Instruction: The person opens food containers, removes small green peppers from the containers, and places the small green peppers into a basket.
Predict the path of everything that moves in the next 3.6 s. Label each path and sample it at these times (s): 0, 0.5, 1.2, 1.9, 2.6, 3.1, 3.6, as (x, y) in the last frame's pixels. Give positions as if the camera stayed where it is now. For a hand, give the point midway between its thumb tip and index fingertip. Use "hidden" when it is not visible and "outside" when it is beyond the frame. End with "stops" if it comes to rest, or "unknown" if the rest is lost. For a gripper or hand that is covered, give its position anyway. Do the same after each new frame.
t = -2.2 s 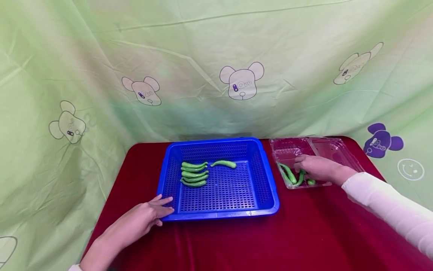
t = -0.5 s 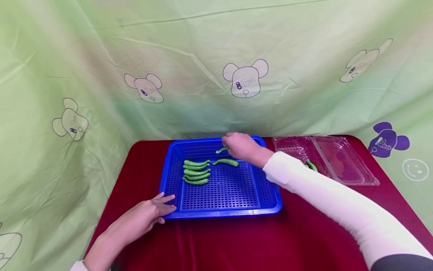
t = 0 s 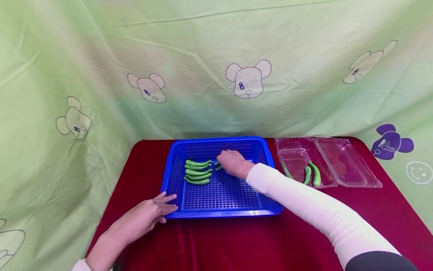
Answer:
small green pepper: (221, 167) (220, 166) (230, 166) stops
small green pepper: (316, 173) (316, 173) (316, 173) (318, 182) (296, 139) (238, 140) (220, 169)
right hand: (228, 164) (227, 162) (311, 147) (316, 171) (309, 141) (247, 139) (230, 167)

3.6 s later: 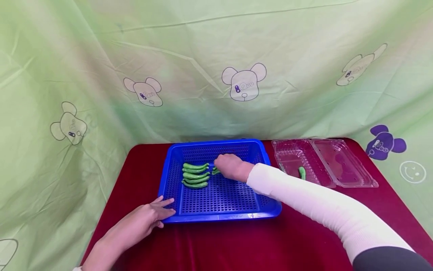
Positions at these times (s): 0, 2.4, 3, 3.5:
small green pepper: (217, 172) (229, 172) stops
small green pepper: hidden (287, 172) (289, 146) (259, 131)
right hand: (227, 170) (294, 178) (294, 149) (266, 135)

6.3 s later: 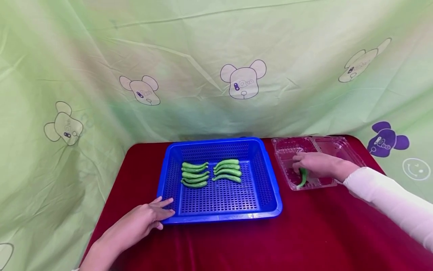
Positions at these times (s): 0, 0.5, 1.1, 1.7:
small green pepper: (303, 177) (293, 167) (247, 147) (221, 179)
right hand: (309, 173) (305, 169) (258, 152) (230, 177)

